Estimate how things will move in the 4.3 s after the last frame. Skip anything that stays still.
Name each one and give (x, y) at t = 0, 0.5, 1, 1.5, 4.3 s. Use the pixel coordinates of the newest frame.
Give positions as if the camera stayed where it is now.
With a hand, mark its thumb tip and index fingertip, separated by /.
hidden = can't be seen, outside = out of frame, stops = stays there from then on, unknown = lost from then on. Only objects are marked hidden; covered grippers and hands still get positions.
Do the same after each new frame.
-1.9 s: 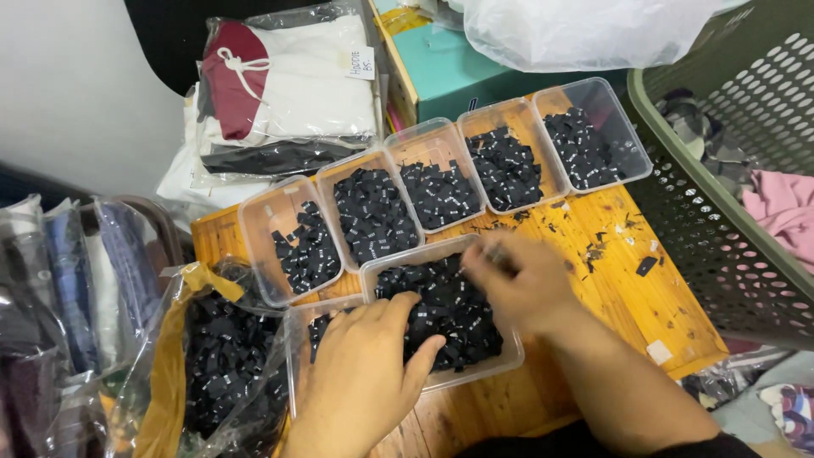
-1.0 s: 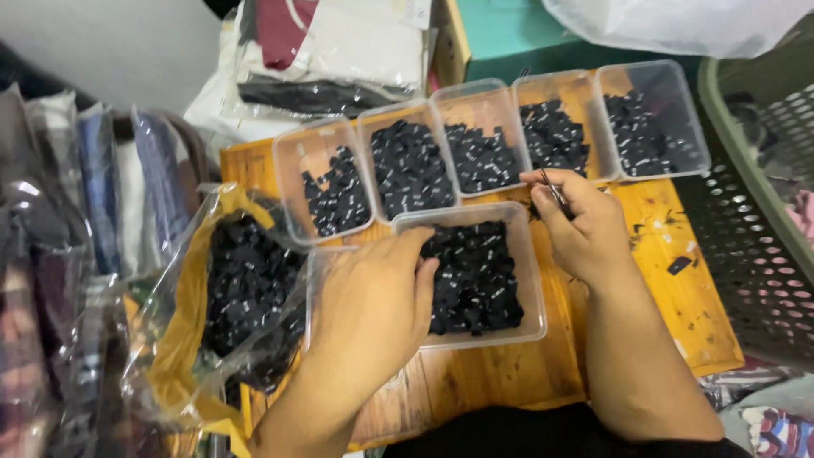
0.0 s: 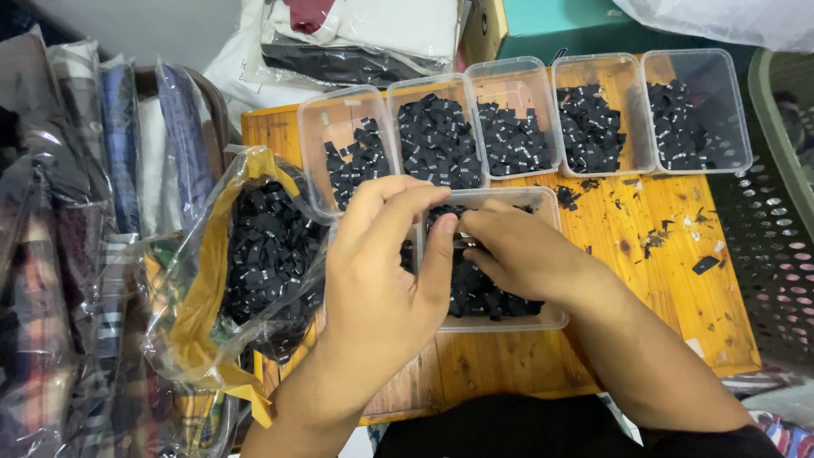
black metal thread snips: (499, 214) (477, 215) (498, 209) (522, 204) (625, 250)
left hand: (441, 217)/(444, 191) (426, 210)/(429, 187) (433, 215)/(439, 193) (453, 223)/(456, 199) (514, 245)/(525, 231)
right hand: (470, 254)/(474, 246) (488, 230)/(492, 212) (493, 245)/(483, 229) (499, 230)/(519, 227) (649, 239)/(599, 279)

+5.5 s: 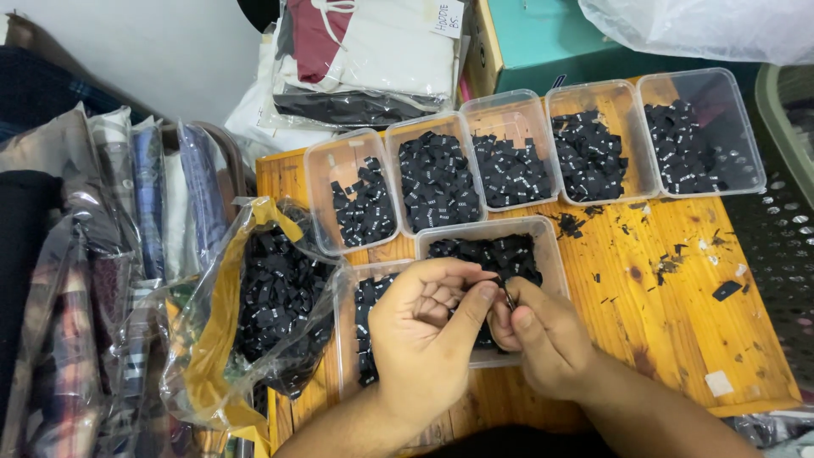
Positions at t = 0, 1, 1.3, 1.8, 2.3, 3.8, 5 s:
black metal thread snips: (507, 299) (508, 293) (522, 287) (560, 278) (564, 261) (575, 282) (510, 295)
small black size label: (495, 280) (502, 278) (505, 276) (515, 297) (517, 283) (516, 291) (499, 284)
left hand: (489, 286)/(478, 271) (491, 286)/(470, 268) (490, 286)/(470, 273) (516, 303)/(497, 288) (514, 295)/(518, 280) (510, 297)/(510, 287) (492, 288)/(496, 284)
right hand: (520, 313)/(506, 333) (518, 308)/(507, 328) (534, 301)/(516, 321) (530, 298)/(521, 296) (538, 283)/(528, 285) (540, 294)/(521, 288) (519, 311)/(519, 327)

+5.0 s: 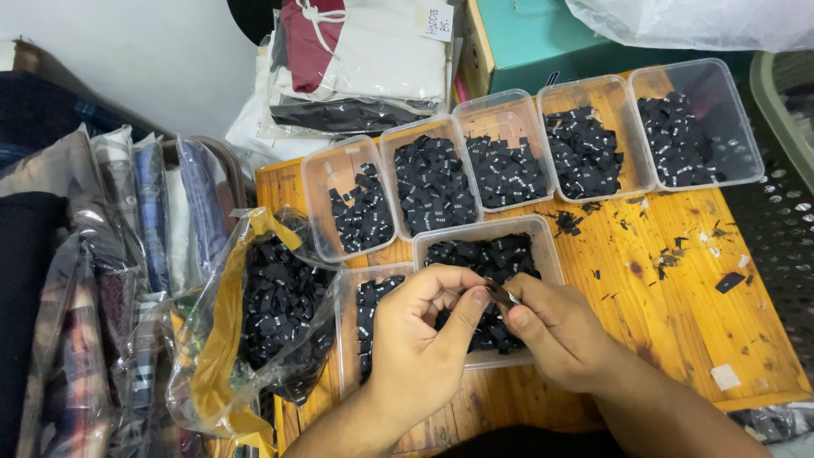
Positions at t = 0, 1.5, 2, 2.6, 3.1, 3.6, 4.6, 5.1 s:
black metal thread snips: (504, 295) (503, 294) (523, 276) (543, 230) (535, 235) (480, 293) (502, 287) (527, 287)
left hand: (483, 290)/(486, 285) (486, 295)/(489, 291) (479, 290)/(483, 259) (386, 300)/(406, 258) (387, 295)/(402, 267) (413, 301)/(422, 257) (437, 305)/(447, 275) (458, 298)/(466, 293)
right hand: (512, 311)/(514, 327) (516, 308)/(517, 325) (536, 293)/(519, 309) (553, 242)/(530, 262) (538, 249)/(525, 261) (478, 315)/(470, 288) (476, 303)/(507, 300) (477, 311)/(522, 301)

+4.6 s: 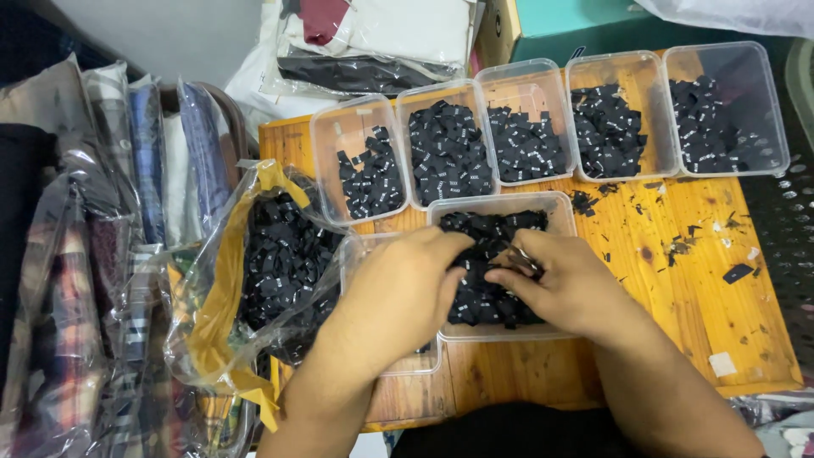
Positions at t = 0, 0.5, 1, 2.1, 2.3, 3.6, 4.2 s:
black metal thread snips: (520, 261) (552, 261) (603, 253) (609, 246) (619, 236) (531, 271) (530, 276)
small black size label: hidden (497, 258) (517, 266) (519, 266) (532, 258) (521, 263) (525, 264)
left hand: (457, 273)/(469, 244) (484, 266)/(493, 261) (510, 277)/(500, 282) (514, 279)/(489, 296) (514, 298)/(504, 260) (510, 267)/(516, 266) (513, 269)/(520, 266)
right hand: (492, 275)/(523, 275) (497, 283)/(545, 274) (532, 267)/(586, 268) (535, 262)/(593, 262) (540, 258)/(600, 257) (550, 287)/(530, 305) (539, 292)/(530, 304)

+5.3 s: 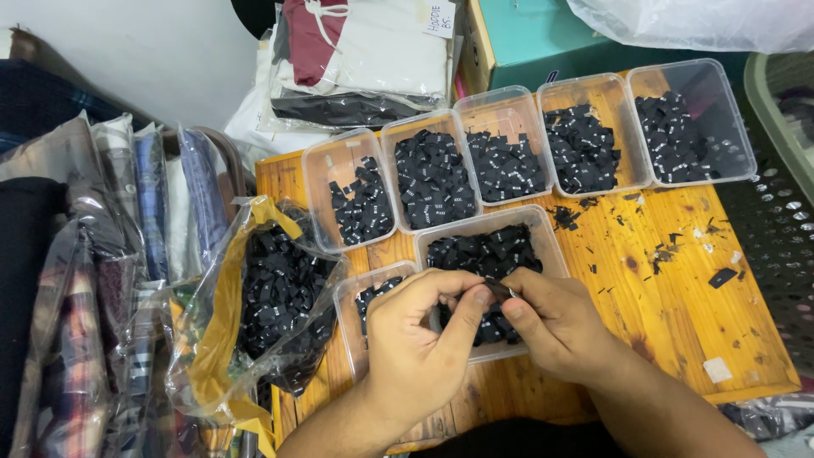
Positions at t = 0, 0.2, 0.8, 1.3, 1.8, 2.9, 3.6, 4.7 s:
black metal thread snips: (505, 291) (502, 290) (534, 279) (559, 259) (556, 258) (552, 296) (544, 291) (534, 281)
small black size label: (491, 284) (491, 284) (501, 292) (494, 300) (481, 299) (502, 299) (493, 288) (489, 279)
left hand: (481, 288)/(484, 286) (482, 289)/(485, 286) (494, 303)/(497, 259) (508, 310)/(500, 299) (483, 304)/(469, 310) (498, 302)/(501, 298) (486, 290)/(489, 283) (479, 283)/(488, 274)
right hand: (509, 305)/(503, 313) (509, 301)/(507, 313) (518, 297)/(507, 281) (528, 275)/(526, 279) (545, 277)/(521, 249) (501, 308)/(505, 303) (504, 300)/(502, 300) (523, 292)/(505, 282)

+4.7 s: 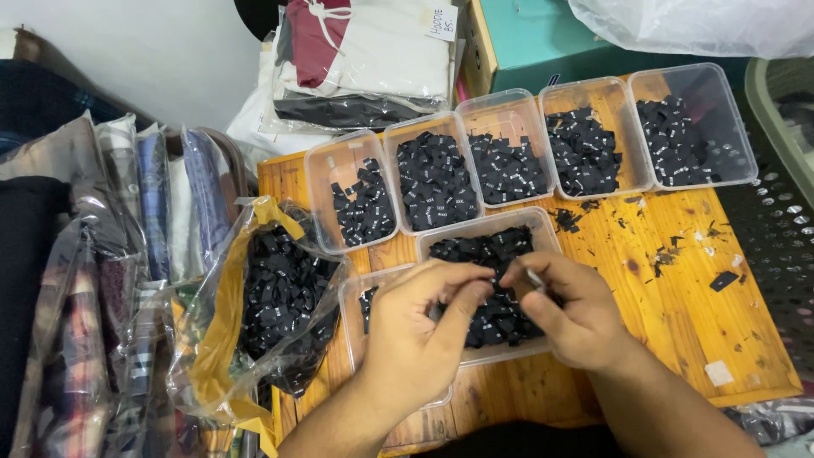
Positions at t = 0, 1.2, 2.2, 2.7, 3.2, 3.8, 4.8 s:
black metal thread snips: (537, 282) (540, 275) (503, 291) (501, 291) (500, 291) (499, 291) (508, 287)
left hand: (482, 284)/(492, 275) (486, 289)/(487, 284) (480, 288)/(483, 283) (479, 289)/(480, 281) (480, 290)/(481, 282) (478, 291)/(479, 286) (479, 294)/(480, 292)
right hand: (525, 294)/(507, 284) (545, 293)/(506, 284) (508, 309)/(493, 300) (507, 309)/(496, 304) (506, 308)/(494, 305) (505, 309)/(491, 307) (519, 302)/(510, 315)

